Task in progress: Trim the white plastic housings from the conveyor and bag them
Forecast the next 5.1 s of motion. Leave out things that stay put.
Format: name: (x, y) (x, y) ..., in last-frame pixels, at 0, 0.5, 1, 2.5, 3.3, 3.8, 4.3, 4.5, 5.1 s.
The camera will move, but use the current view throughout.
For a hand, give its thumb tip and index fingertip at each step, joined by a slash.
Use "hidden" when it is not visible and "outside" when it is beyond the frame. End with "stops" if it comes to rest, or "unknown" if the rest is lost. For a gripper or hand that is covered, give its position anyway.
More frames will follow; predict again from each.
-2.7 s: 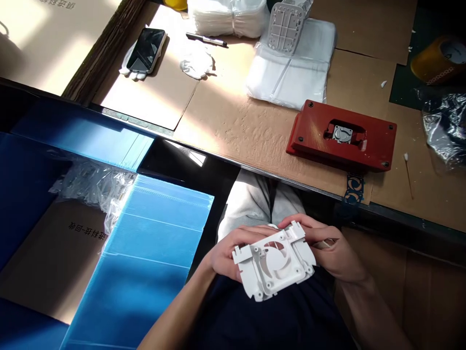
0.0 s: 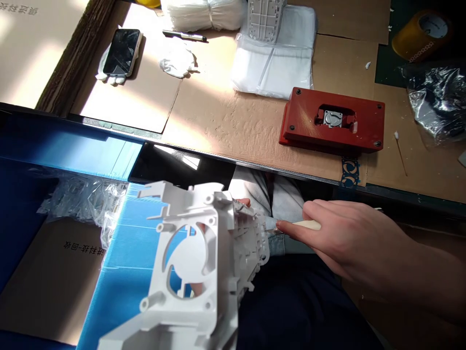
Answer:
white plastic housing: hidden hidden (205, 219) (267, 222) (235, 211) (211, 202) (207, 202) (208, 202) (203, 203)
cream-handled craft knife: (299, 226) (323, 219) (325, 208) (295, 207) (302, 205) (297, 218) (296, 219) (297, 217) (292, 216)
right hand: (309, 237)/(284, 229) (303, 229)/(290, 225) (318, 216)/(298, 204) (291, 294)/(265, 260) (291, 195)/(286, 188) (277, 228)/(280, 200) (278, 226)/(280, 201) (280, 226)/(283, 199) (269, 242)/(277, 205)

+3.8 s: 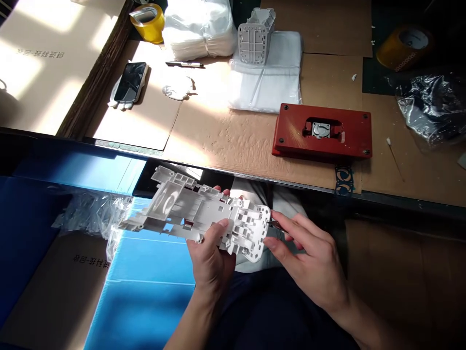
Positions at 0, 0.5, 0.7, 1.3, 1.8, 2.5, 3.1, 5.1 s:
white plastic housing: (204, 216) (200, 216) (201, 216) (196, 217) (189, 210) (262, 276) (263, 275) hidden
cream-handled craft knife: (285, 230) (285, 231) (286, 229) (281, 228) (286, 229) (324, 174) (324, 174) (421, 172)
left hand: (230, 218)/(201, 193) (229, 219)/(205, 196) (229, 218)/(209, 197) (228, 221)/(203, 199) (224, 216)/(196, 194) (219, 223)/(275, 247) (231, 219)/(267, 223) unknown
right hand: (266, 241)/(270, 212) (267, 238)/(270, 213) (268, 239)/(273, 211) (258, 255)/(268, 217) (281, 235)/(274, 223) (285, 224)/(275, 209) (288, 230)/(285, 211) (389, 157)/(393, 157)

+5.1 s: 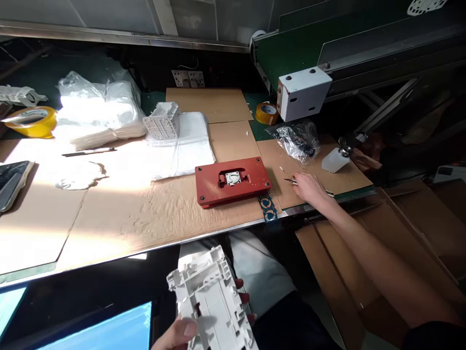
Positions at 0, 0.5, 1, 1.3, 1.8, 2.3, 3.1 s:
white plastic housing: hidden hidden (218, 296) (222, 317) (218, 316) (215, 315) (211, 292)
cream-handled craft knife: (309, 187) (373, 159) (361, 184) (277, 271) (262, 278) (268, 269) (305, 187)
cotton swab: (287, 176) (359, 156) (330, 173) (226, 257) (219, 267) (222, 263) (293, 180)
right hand: (290, 182)/(292, 181) (364, 164)/(365, 169) (336, 184)/(331, 184) (253, 269)/(247, 263) (241, 274)/(230, 274) (246, 268)/(237, 271) (298, 189)/(301, 185)

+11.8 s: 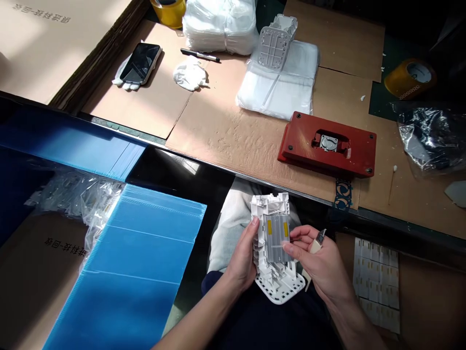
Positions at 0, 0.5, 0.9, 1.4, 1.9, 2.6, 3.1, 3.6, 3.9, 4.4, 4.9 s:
white plastic housing: (275, 248) (282, 256) (273, 264) (305, 256) (296, 272) (278, 285) (275, 275) (272, 266) (273, 286) (266, 255) (270, 257)
cream-handled craft knife: (315, 251) (321, 253) (302, 251) (325, 256) (337, 262) (307, 297) (302, 288) (297, 280) (305, 289) (361, 228) (384, 236)
metal plate with yellow strips: (277, 239) (282, 242) (274, 249) (302, 254) (309, 260) (278, 278) (275, 273) (271, 268) (274, 273) (264, 244) (269, 252)
left hand: (259, 217)/(272, 211) (254, 222)/(278, 220) (258, 227)/(279, 229) unknown
right hand: (284, 246)/(289, 235) (288, 248)/(292, 237) (285, 260)/(273, 238) (314, 280)/(305, 247) (320, 277)/(308, 255) (286, 289)/(282, 261) unknown

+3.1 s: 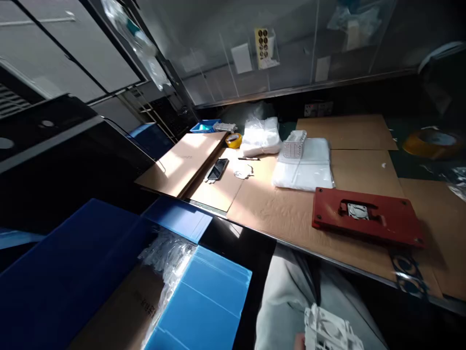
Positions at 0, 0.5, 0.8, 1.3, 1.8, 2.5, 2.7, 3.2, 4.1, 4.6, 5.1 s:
white plastic housing: outside outside outside (316, 330) (319, 332) (326, 328) (330, 330) (316, 305) (321, 323) stops
cream-handled craft knife: outside outside outside (457, 321) outside (453, 290) (447, 286) outside outside outside (379, 347)
metal plate with yellow strips: outside outside outside (311, 315) (316, 324) (324, 321) (329, 325) hidden hidden hidden hidden
black square gasket: (411, 285) (411, 285) (411, 285) (411, 285) (423, 282) (408, 273) (409, 273) (465, 289) (322, 318) stops

